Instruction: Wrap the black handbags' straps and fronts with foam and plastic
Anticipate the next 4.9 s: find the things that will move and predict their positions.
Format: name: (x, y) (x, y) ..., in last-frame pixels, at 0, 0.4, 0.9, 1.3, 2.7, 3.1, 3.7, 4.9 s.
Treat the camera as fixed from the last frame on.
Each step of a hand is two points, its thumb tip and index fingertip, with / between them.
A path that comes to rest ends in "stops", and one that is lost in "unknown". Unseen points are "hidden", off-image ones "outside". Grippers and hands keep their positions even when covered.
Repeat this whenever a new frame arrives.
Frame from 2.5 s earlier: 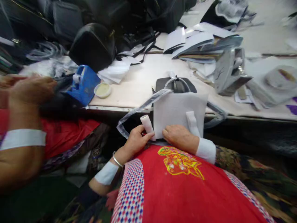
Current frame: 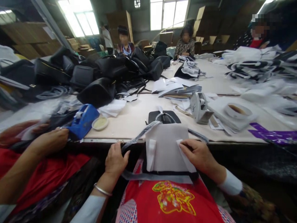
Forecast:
plastic-wrapped black strap: (126, 146) (118, 153) (150, 115) (167, 106) (86, 98) (94, 69) (98, 71) (133, 93)
left hand: (126, 150)/(122, 142) (118, 153)/(117, 154) (131, 101)/(133, 94) (162, 135)/(168, 139) unknown
right hand: (181, 146)/(180, 148) (160, 154)/(160, 157) (136, 124)/(136, 129) (164, 85)/(161, 87) (163, 99)/(159, 99) (162, 110)/(163, 113) (160, 123)/(162, 123) (144, 126)/(146, 132)

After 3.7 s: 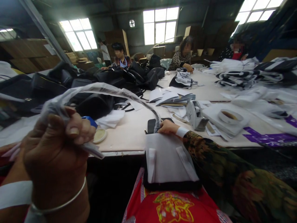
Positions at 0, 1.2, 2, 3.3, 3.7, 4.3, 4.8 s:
plastic-wrapped black strap: (100, 88) (132, 106) (138, 120) (134, 130) (133, 132) (145, 133) (153, 135)
left hand: (55, 109)/(72, 112) (149, 136)/(149, 134) (148, 145)/(148, 145) (151, 156)/(155, 157) (149, 152)/(149, 156) (153, 158)/(153, 158) (152, 156)/(153, 156)
right hand: (160, 132)/(161, 132) (145, 138)/(147, 144) (151, 144)/(149, 145) unknown

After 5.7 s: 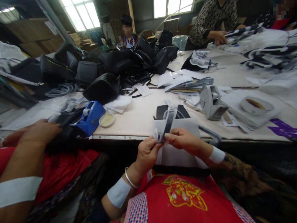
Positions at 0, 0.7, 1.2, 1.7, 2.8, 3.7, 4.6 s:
flat brown strip: hidden hidden hidden hidden hidden (190, 100) (191, 125)
left hand: (162, 143)/(165, 144) (164, 136)/(166, 141) (164, 137)/(162, 143) (166, 135)/(166, 139) (169, 130)/(167, 138) (170, 129)/(163, 138) (162, 123)/(165, 128)
right hand: (162, 138)/(170, 145) (163, 143)/(166, 145) (162, 138)/(168, 143) (168, 129)/(172, 136) (169, 129)/(170, 135) (194, 108)/(191, 107) (188, 119)/(182, 123)

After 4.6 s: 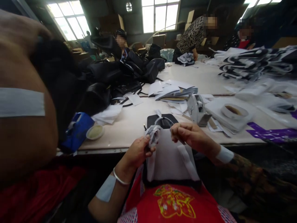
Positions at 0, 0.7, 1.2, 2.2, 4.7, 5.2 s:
plastic-wrapped black strap: (153, 135) (152, 135) (148, 120) (150, 133) hidden hidden
flat brown strip: (179, 136) (172, 137) (183, 130) (215, 119) (202, 94) (202, 93)
left hand: (151, 135)/(156, 140) (151, 136)/(150, 141) (148, 119)/(146, 124) (151, 137)/(148, 144) unknown
right hand: (176, 132)/(171, 134) (174, 144)/(175, 143) (184, 134)/(186, 132) (213, 123)/(210, 121) (200, 98)/(201, 96) (200, 95)/(202, 94)

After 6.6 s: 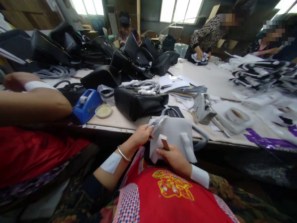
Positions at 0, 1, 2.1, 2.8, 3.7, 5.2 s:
plastic-wrapped black strap: (156, 123) (163, 133) (162, 133) (161, 133) (162, 132) (163, 133)
flat brown strip: (166, 146) (177, 148) (184, 149) (174, 144) (171, 147) (171, 146)
left hand: (156, 127)/(154, 133) (165, 143)/(163, 145) (163, 142)/(162, 144) (163, 134)/(164, 138) (165, 133)/(167, 144) (164, 135)/(168, 140)
right hand: (156, 150)/(157, 151) (173, 138)/(171, 147) (184, 132)/(180, 136) (170, 135)/(170, 142) (183, 136)/(167, 135) (174, 135)/(169, 133)

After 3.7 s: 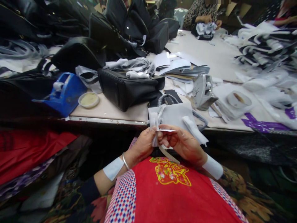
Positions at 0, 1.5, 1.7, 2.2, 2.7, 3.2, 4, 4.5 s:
left hand: (158, 126)/(161, 137) (158, 127)/(162, 131) stops
right hand: (179, 131)/(160, 128) (169, 128)/(164, 125) (169, 129)/(164, 125) (170, 129)/(163, 123) (171, 130)/(163, 123) (171, 127)/(162, 123) (172, 120)/(165, 121) (173, 121)/(167, 123)

